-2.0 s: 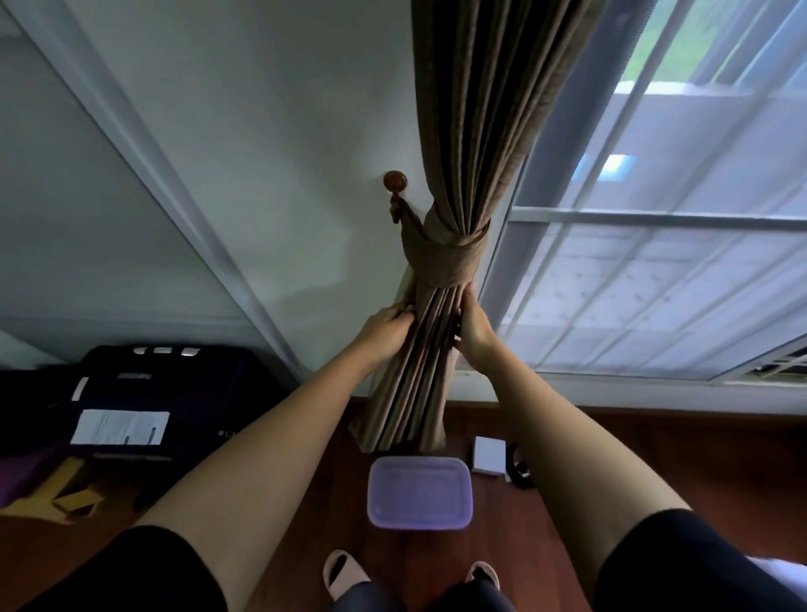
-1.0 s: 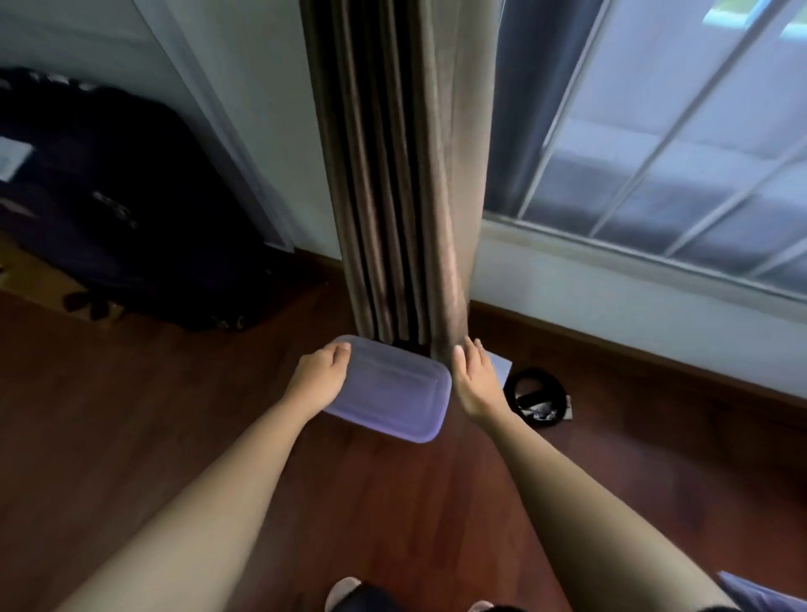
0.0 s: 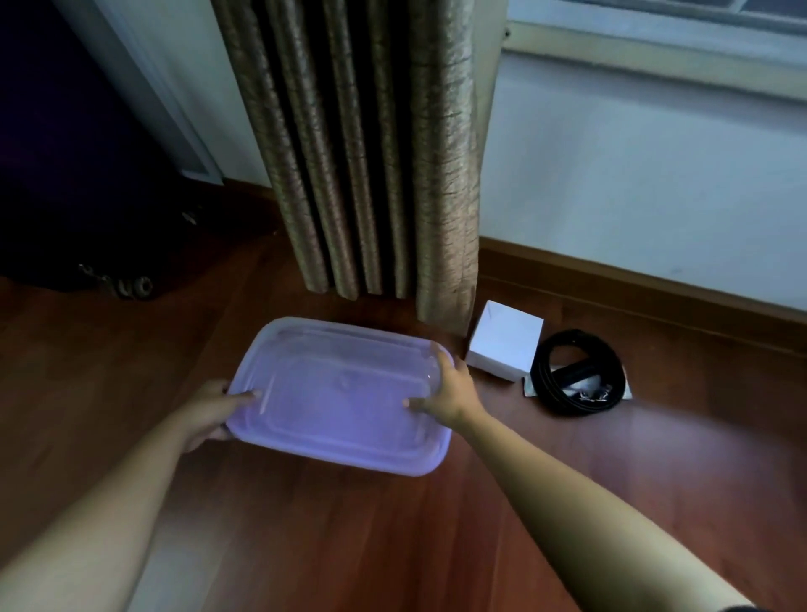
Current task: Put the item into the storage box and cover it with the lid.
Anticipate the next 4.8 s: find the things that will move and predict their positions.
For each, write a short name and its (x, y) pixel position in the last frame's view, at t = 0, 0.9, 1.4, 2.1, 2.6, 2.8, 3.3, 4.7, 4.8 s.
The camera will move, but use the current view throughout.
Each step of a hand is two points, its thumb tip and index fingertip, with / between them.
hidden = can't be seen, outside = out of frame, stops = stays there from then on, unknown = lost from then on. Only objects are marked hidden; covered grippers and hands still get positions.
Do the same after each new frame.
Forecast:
purple plastic storage box: (340, 400) (557, 518) (553, 516) (549, 511) (550, 511) (554, 515) (549, 510) stops
purple plastic lid: (340, 394) (554, 505) (547, 497) (539, 489) (538, 487) (542, 489) (589, 481) (735, 487) (735, 487)
left hand: (262, 393)/(247, 390) (461, 502)/(438, 479) (472, 418)/(444, 414) (473, 422)/(453, 417) (472, 419)/(451, 413) (476, 419)/(457, 417) (513, 390)/(494, 392) (529, 369)/(504, 326) (535, 366)/(504, 323)
right hand: (404, 401)/(434, 340) (639, 540)/(661, 467) (652, 522)/(665, 493) (653, 511)/(679, 488) (655, 511)/(675, 487) (661, 520)/(676, 494) (782, 517)/(774, 506) (679, 504)/(706, 491) (628, 500)/(669, 472)

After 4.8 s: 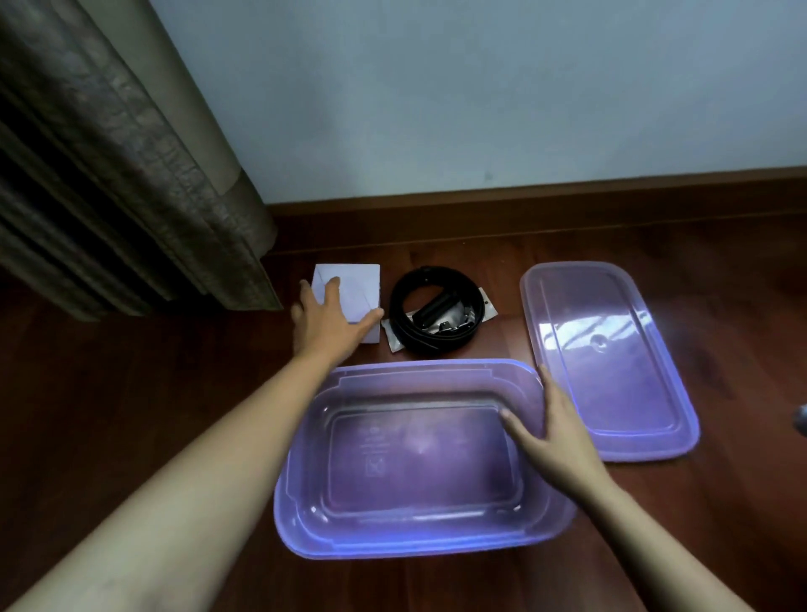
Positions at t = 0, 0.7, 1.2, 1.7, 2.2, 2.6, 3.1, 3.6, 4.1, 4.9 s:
small white cardboard box: (348, 297) (353, 271) (408, 409) (372, 429) (350, 431) (359, 437) stops
coiled black belt: (435, 310) (435, 310) (435, 310) (435, 310) (435, 310) (438, 299) (441, 284) (473, 404) (460, 437) (460, 447)
small black cylinder: (435, 308) (435, 308) (435, 308) (435, 308) (435, 308) (435, 308) (435, 308) (435, 308) (435, 308) (425, 289)
left hand: (376, 310)/(334, 279) (321, 283)/(338, 278) (343, 399)/(367, 396) (388, 451)/(369, 381) (404, 486)/(397, 402) (470, 345)/(461, 308) (451, 311)/(459, 289) (462, 454)/(477, 439) (448, 466)/(483, 456) (418, 289)/(411, 277)
right hand: (508, 410)/(539, 365) (517, 404)/(538, 365) (435, 443)/(444, 395) (450, 427)/(458, 378) (545, 428)/(532, 358) (545, 428)/(533, 358) (546, 418)/(530, 357) (541, 409)/(530, 370) (508, 427)/(529, 363) (511, 429)/(534, 363)

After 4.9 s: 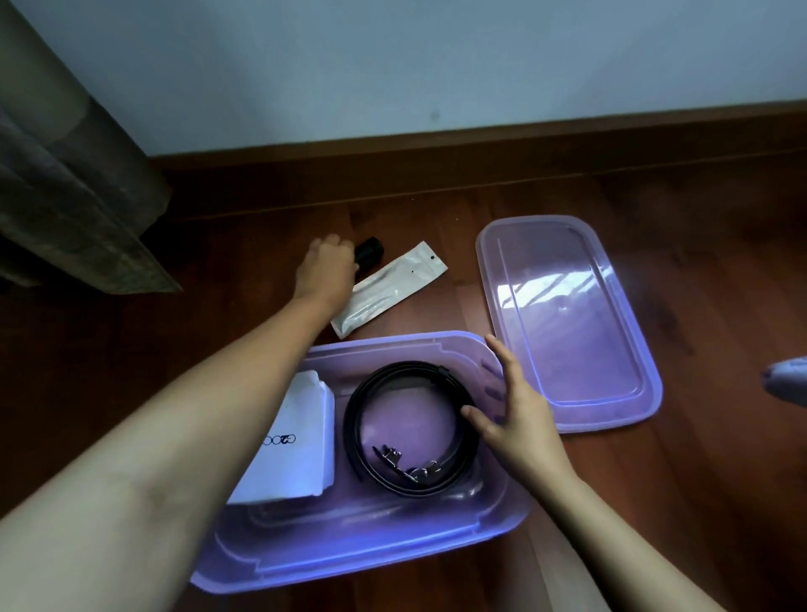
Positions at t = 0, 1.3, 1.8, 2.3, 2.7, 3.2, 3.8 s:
purple plastic lid: (569, 321) (569, 321) (569, 321) (569, 321) (563, 318) (575, 320) (458, 288)
small black cylinder: (363, 255) (415, 424) stops
white and clear plastic packet: (390, 289) (395, 258) (419, 387) (404, 380) (405, 389) stops
left hand: (356, 255)/(348, 241) (376, 260)/(377, 274) (390, 382)/(401, 369) (365, 399)/(385, 355) (348, 470)/(322, 419) (338, 492)/(305, 392) (103, 289)/(204, 276)
right hand: (464, 411)/(488, 336) (472, 379)/(503, 326) (427, 405)/(455, 357) (422, 391)/(441, 350) (601, 350)/(638, 364) (618, 398)/(639, 437) (617, 371)/(598, 327)

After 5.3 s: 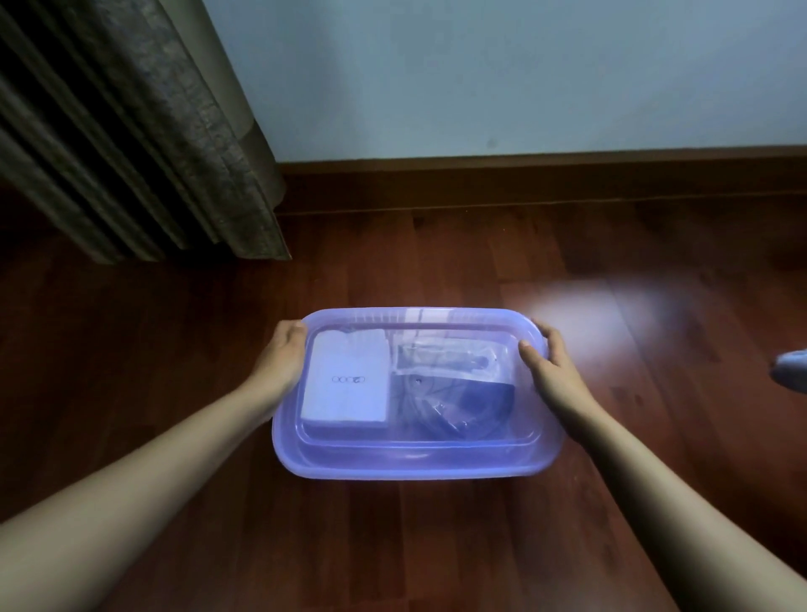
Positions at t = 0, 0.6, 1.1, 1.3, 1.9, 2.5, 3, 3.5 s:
purple plastic storage box: (417, 399) (417, 399) (417, 398) (416, 397) (416, 397) (403, 389) (60, 339) outside
purple plastic lid: (417, 389) (419, 393) (417, 391) (416, 391) (416, 390) (403, 382) (64, 331) outside
small white cardboard box: (345, 379) (345, 379) (345, 379) (345, 379) (345, 379) (335, 374) outside outside
coiled black belt: (456, 395) (456, 395) (456, 395) (456, 395) (456, 395) (442, 392) (162, 325) outside
white and clear plastic packet: (453, 357) (453, 357) (453, 357) (453, 357) (453, 357) (438, 352) (156, 286) outside
left hand: (296, 321)/(306, 328) (299, 303)/(293, 335) (291, 380)/(322, 400) (290, 383)/(310, 427) (290, 382)/(296, 438) (300, 415)/(292, 411) outside outside
right hand: (521, 342)/(527, 322) (520, 311)/(515, 345) (539, 375)/(533, 390) (526, 379)/(530, 384) (529, 379)/(535, 382) (495, 406)/(502, 390) (203, 325)/(234, 307) (8, 286)/(60, 289)

